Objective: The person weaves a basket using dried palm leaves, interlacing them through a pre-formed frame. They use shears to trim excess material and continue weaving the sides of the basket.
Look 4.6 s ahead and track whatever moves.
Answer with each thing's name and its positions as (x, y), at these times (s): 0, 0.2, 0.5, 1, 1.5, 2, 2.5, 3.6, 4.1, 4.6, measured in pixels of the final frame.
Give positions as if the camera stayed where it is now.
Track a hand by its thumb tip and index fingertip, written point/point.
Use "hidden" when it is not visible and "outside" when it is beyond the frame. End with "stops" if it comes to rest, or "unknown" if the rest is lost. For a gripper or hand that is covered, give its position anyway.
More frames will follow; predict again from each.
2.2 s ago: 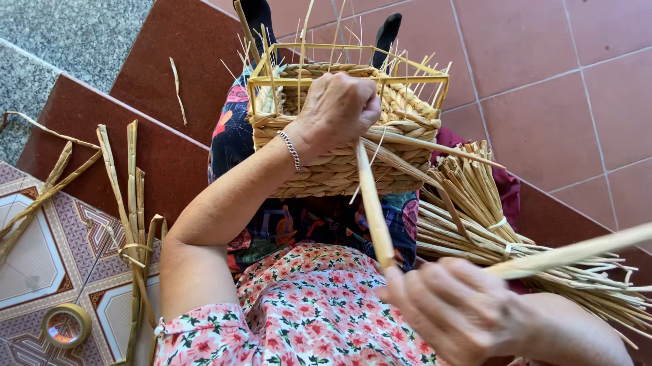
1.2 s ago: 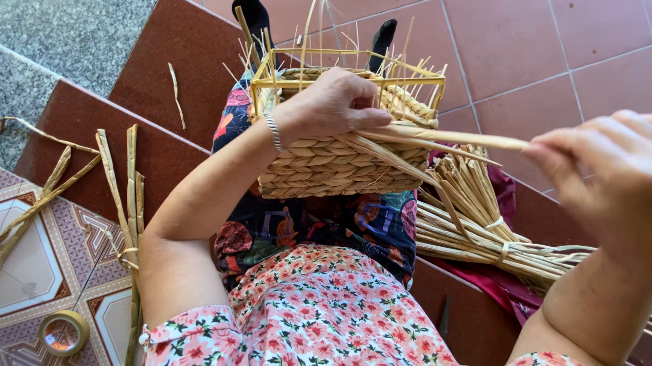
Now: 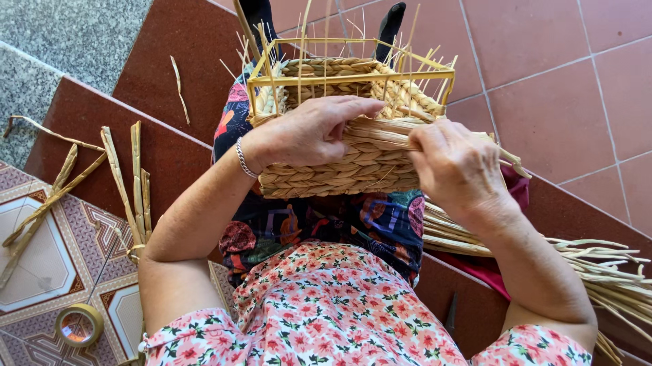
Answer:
woven basket on yellow frame: (344, 132) (344, 133) (342, 131) (344, 130) (340, 126) (339, 128) (338, 131) (338, 132) (331, 128) (337, 131)
long pale dried leaf strand: (397, 130) (379, 133) (399, 115) (396, 154) (400, 146) (413, 130) (430, 111) (398, 134) (432, 126) (462, 164)
tapered tan dried leaf strand: hidden hidden (442, 159) (522, 146) (502, 149) (482, 153) (462, 156) hidden hidden (442, 115)
left hand: (344, 143)/(382, 102) (363, 154)/(381, 118) (371, 134)/(374, 106) (369, 119)/(355, 119) (367, 103)/(375, 90) (371, 150)/(389, 118) (380, 134)/(382, 117) (380, 105)/(361, 76) (381, 121)/(392, 106) (400, 136)/(398, 117)
right hand: (410, 155)/(415, 146) (388, 139)/(403, 129) (410, 115)/(414, 104) (396, 132)/(420, 134) (409, 160)/(419, 146) (436, 124)/(438, 110) (435, 115)/(441, 101) (409, 148)/(414, 129) (451, 133)/(463, 122) (451, 106)/(456, 97)

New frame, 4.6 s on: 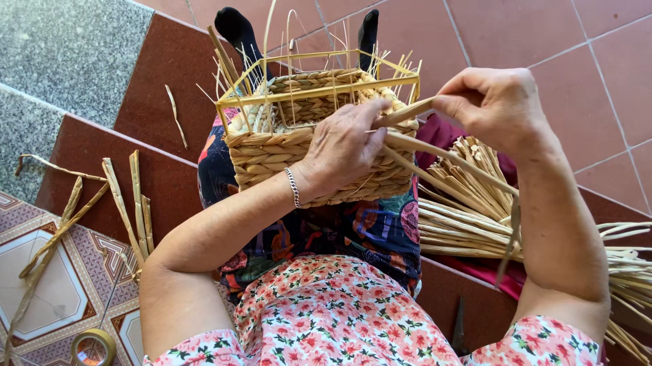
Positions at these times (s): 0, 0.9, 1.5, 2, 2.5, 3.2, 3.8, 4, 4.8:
long pale dried leaf strand: (448, 158) (419, 148) (589, 109) (433, 37) (363, 35) (334, 49) (322, 72) (376, 94) (457, 122)
tapered tan dried leaf strand: (407, 112) hidden hidden (428, 156) stops
left hand: (384, 135)/(379, 117) (384, 104)/(381, 82) (396, 135)/(407, 105) (389, 105)/(384, 92) (386, 126)/(387, 119) (271, 148)/(271, 143) (266, 141)/(265, 137) (267, 140)/(266, 136) (396, 117)/(391, 114)
right hand: (429, 100)/(434, 91) (409, 161)/(436, 134) (458, 119)/(457, 110) (418, 91)/(420, 83) (403, 99)/(415, 88) (426, 115)/(422, 103) (445, 106)/(424, 112) (460, 93)/(437, 104) (511, 119)/(500, 119)

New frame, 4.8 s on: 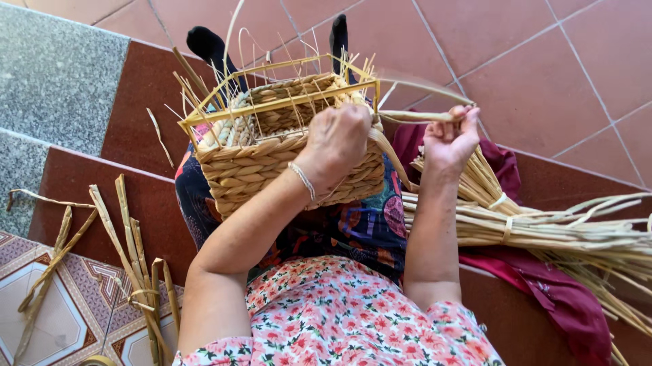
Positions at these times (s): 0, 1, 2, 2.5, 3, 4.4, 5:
woven basket on yellow frame: (288, 144) (285, 141) (282, 142) (284, 141) (286, 143) (274, 140) (261, 151)
long pale dried leaf strand: (428, 116) (533, 127) (184, 213) (302, 245) (337, 252) (376, 238) (349, 249)
tapered tan dried leaf strand: (394, 161) (405, 163) (454, 40) (444, 36) (378, 32) (372, 91) (279, 178)
left hand: (362, 118)/(357, 116) (393, 137)/(387, 96) (346, 129)/(355, 120) (352, 148)/(363, 130) (360, 169)/(373, 139) (370, 166)/(368, 148) (243, 222)/(236, 212)
right hand: (479, 108)/(468, 108) (394, 119)/(407, 116) (375, 101)/(369, 104) (379, 95)/(374, 98) (375, 95)/(379, 83) (375, 110)/(379, 110) (388, 130)/(379, 110)

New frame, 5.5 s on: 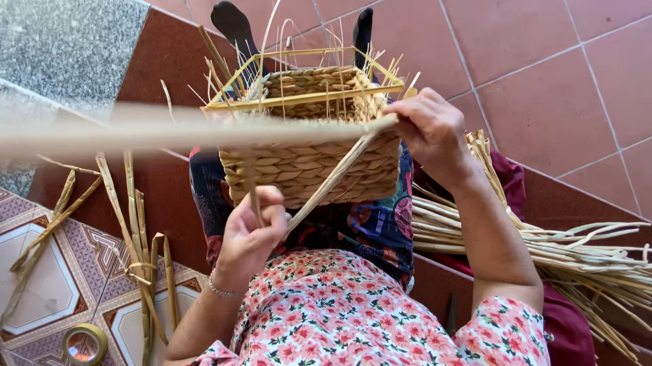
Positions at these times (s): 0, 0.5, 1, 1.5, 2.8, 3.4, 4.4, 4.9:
long pale dried leaf strand: (204, 132) (289, 52) (249, 58) (189, 87) (188, 173) (311, 167) (184, 117) (195, 102)
tapered tan dried leaf strand: (328, 185) (276, 181) (358, 127) (303, 230) (304, 205) (207, 243) (203, 188) (338, 151)
left hand: (272, 227)/(271, 212) (263, 247)/(294, 242) (368, 122)/(363, 119) (311, 123)/(299, 98) (353, 93)/(348, 68) (290, 137)/(283, 126) (306, 137)/(304, 111) (342, 147)/(344, 138)
right hand: (388, 122)/(386, 109) (385, 117)/(381, 102) (382, 116)/(380, 101) (368, 130)/(372, 118) (370, 113)/(371, 101) (354, 127)/(358, 120) (355, 125)/(349, 113) (350, 116)/(348, 110)

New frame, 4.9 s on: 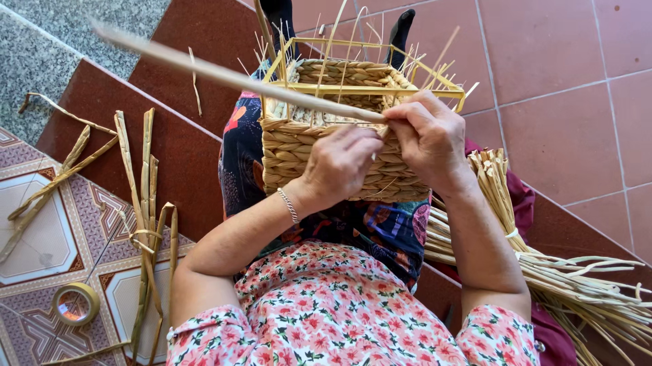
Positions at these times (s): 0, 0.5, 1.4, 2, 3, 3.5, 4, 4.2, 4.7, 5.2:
woven basket on yellow frame: (346, 130) (351, 130) (348, 127) (351, 129) (353, 121) (357, 123) (353, 114) stops
long pale dried leaf strand: (239, 79) (245, 140) (274, 176) (333, 159) (282, 165) stops
tapered tan dried leaf strand: (373, 153) (327, 198) (333, 190) (338, 213) (360, 188) (370, 192) (350, 124) (334, 113) (348, 117) (326, 118)
left hand: (376, 149)/(380, 140) (334, 138)/(331, 131) (312, 208)/(311, 189) (306, 165)/(307, 153) (359, 113)/(368, 114) (372, 144)/(382, 146) (328, 78)/(331, 68) (313, 63)/(321, 55) (342, 116)/(341, 117) (320, 119)/(316, 117)
right hand: (391, 119)/(391, 113) (378, 118)/(386, 122) (374, 135)/(372, 122) (364, 157)/(370, 144) (364, 159)/(375, 133) (364, 164)/(374, 135) (381, 151)/(397, 141) (386, 144)/(412, 127) (395, 132)/(401, 116) (385, 131)/(397, 120)

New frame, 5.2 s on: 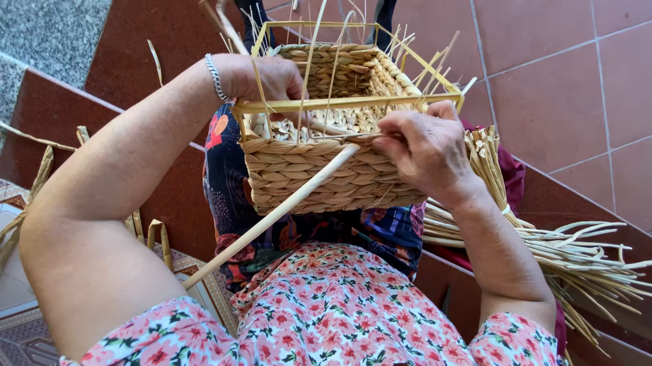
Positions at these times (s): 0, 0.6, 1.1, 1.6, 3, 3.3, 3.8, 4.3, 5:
woven basket on yellow frame: (338, 127) (338, 130) (343, 126) (339, 120) (337, 122) (330, 123) (336, 118) (333, 117) (334, 112)
tapered tan dried leaf strand: (311, 124) (315, 116) (298, 115) hidden (429, 84) (360, 59) (396, 50) (429, 54) (164, 155)
left hand: (305, 127)/(300, 123) (290, 106)/(289, 105) (282, 67)/(278, 101) (244, 64)/(246, 57) (362, 73)/(390, 39) (300, 59)/(296, 54) (335, 125)/(334, 104) (346, 118)/(342, 91) (256, 118)/(278, 122)
right hand: (378, 141)/(391, 130) (413, 118)/(426, 115) (431, 113)/(440, 109) (336, 115)/(330, 109) (339, 105)/(340, 103) (371, 78)/(373, 73) (450, 50)/(431, 64) (468, 67)/(449, 73) (341, 136)/(321, 108)

